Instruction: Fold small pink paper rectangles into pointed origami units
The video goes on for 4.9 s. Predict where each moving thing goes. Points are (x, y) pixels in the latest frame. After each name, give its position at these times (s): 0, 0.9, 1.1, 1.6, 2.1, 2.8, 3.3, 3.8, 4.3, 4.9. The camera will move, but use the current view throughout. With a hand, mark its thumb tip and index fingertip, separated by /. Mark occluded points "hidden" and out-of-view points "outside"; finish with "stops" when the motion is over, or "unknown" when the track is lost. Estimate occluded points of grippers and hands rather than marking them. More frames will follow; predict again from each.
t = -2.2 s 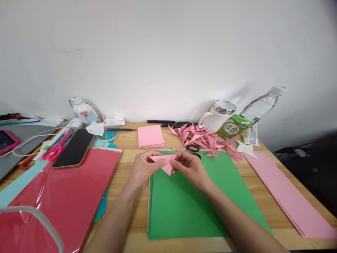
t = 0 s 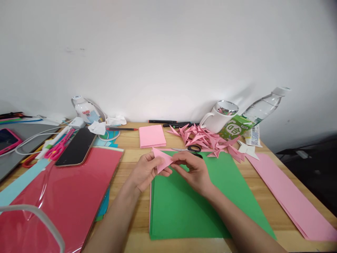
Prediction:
folded pink origami piece: (162, 160) (163, 164) (163, 163) (163, 164) (165, 160) (167, 166) (170, 168) (170, 165) (171, 167) (170, 161)
left hand: (167, 161)/(168, 160) (168, 162)/(168, 161) (169, 162)/(167, 160) (169, 164)/(164, 162) (170, 163)/(170, 161) (172, 165)/(171, 165) (175, 169)/(175, 163) (174, 165)/(171, 162) (177, 169)/(171, 166) (173, 157)/(173, 161)
right hand: (173, 165)/(170, 162) (176, 165)/(173, 166) (174, 164)/(173, 163) (175, 166)/(173, 170) (171, 161)/(167, 165) (170, 167)/(172, 169) (172, 163)/(173, 170) (171, 161)/(172, 167) (172, 162)/(178, 170) (173, 160)/(176, 160)

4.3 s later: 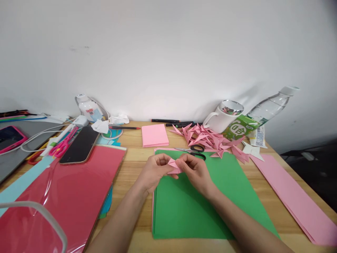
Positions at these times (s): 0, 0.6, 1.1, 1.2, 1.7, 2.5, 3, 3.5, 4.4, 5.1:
folded pink origami piece: (174, 167) (174, 160) (176, 161) (176, 161) (176, 160) (177, 161) (179, 156) (180, 155) (179, 159) (180, 161)
left hand: (181, 169)/(174, 165) (177, 156)/(176, 160) (178, 162)/(175, 163) (178, 164)/(174, 164) (178, 161)/(177, 163) (181, 163)/(177, 164) (180, 161)/(177, 168) (181, 160)/(174, 170) stops
right hand: (176, 161)/(181, 169) (177, 159)/(180, 159) (174, 163)/(178, 164) (174, 164)/(178, 164) (177, 162)/(179, 159) (177, 160)/(179, 163) (178, 157)/(181, 160) (180, 156)/(182, 159) (178, 159)/(179, 163) (175, 165)/(177, 162)

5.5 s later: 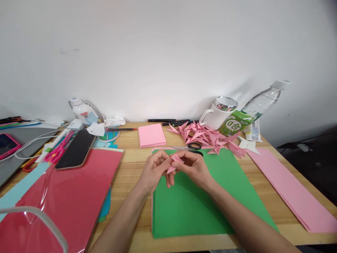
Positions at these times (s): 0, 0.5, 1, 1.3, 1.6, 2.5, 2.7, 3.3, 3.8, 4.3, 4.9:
folded pink origami piece: (174, 162) (174, 152) (171, 152) (172, 155) (174, 156) (175, 153) (175, 154) (175, 156) (177, 153) stops
left hand: (176, 158)/(171, 164) (177, 158)/(173, 158) (171, 155)/(169, 158) (173, 154)/(169, 156) (174, 156)/(173, 157) (179, 162)/(175, 161) (178, 163)/(175, 163) (176, 160)/(173, 165) (174, 159)/(174, 161) (174, 159)/(172, 164) (177, 160)/(173, 165)
right hand: (172, 164)/(172, 162) (177, 154)/(179, 151) (177, 156)/(175, 158) (176, 161)/(173, 156) (175, 161)/(173, 154) (174, 158)/(175, 157) (174, 157)/(171, 157) (173, 157)/(173, 157) (177, 153)/(177, 153) (175, 157)/(176, 153) (176, 157)/(176, 151)

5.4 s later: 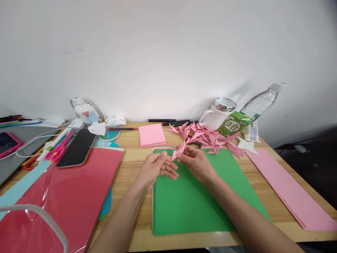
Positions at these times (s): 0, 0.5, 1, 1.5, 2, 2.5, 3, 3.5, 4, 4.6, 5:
folded pink origami piece: (178, 152) (177, 152) (176, 154) (176, 155) (173, 158) (171, 160) (173, 159) stops
left hand: (171, 151)/(174, 163) (177, 155)/(175, 167) (178, 161)/(178, 163) (175, 163)/(178, 166) (165, 161)/(166, 170) (157, 167)/(159, 172) (164, 163)/(162, 172) (168, 161)/(170, 170) (177, 162)/(173, 169) (180, 160)/(176, 171) (179, 159)/(176, 169)
right hand: (177, 154)/(176, 149) (176, 157)/(175, 149) (175, 159)/(176, 156) (179, 156)/(178, 154) (177, 160)/(175, 161) (177, 161)/(177, 163) (179, 157)/(178, 158) (173, 163)/(174, 160) (173, 161)/(177, 162) (178, 154)/(181, 157) (179, 153)/(179, 155)

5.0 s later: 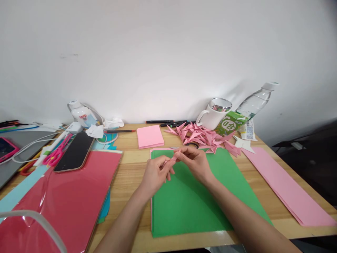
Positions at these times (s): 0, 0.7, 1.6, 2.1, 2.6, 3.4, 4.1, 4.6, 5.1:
folded pink origami piece: (173, 159) (175, 161) (175, 159) (174, 158) (177, 161) (184, 139) hidden hidden hidden
square pink paper sheet: (150, 136) (150, 136) (150, 136) (150, 136) (150, 136) (150, 136) (151, 138) (167, 156) (172, 151)
left hand: (177, 160)/(174, 170) (177, 162)/(176, 173) (178, 163)/(176, 168) (179, 162)/(173, 168) (181, 166)/(175, 174) (155, 150)/(157, 147) (143, 151)/(147, 141) (148, 151)/(156, 148) (141, 141)/(146, 140)
right hand: (176, 154)/(177, 156) (176, 157)/(180, 155) (174, 157)/(177, 160) (172, 161)/(174, 161) (178, 151)/(184, 160) (185, 143)/(185, 142) (174, 152)/(174, 151) (175, 157)/(177, 135) (183, 154)/(178, 142)

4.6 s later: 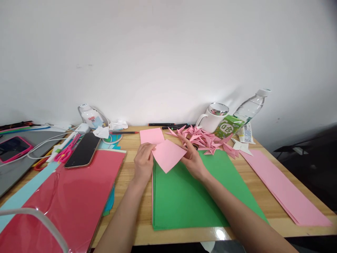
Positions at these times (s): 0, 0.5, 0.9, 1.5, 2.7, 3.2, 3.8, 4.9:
square pink paper sheet: (168, 155) (172, 150) (168, 149) (153, 139) (159, 142) (136, 142) (140, 144) (142, 145)
black-handled scissors: hidden hidden hidden (186, 152) (184, 147) (172, 158) (171, 165) (171, 165)
left hand: (150, 150)/(158, 148) (144, 140)/(148, 140) (159, 148)/(158, 149) (153, 146)/(149, 144) (173, 153)/(171, 164) (156, 146)/(162, 156) (164, 150)/(164, 154) (158, 152)/(156, 147)
right hand: (175, 156)/(177, 136) (183, 153)/(178, 143) (183, 147)/(181, 139) (189, 146)/(185, 141) (174, 154)/(176, 145) (169, 172)/(163, 158) (169, 176)/(162, 170) (169, 176)/(164, 171)

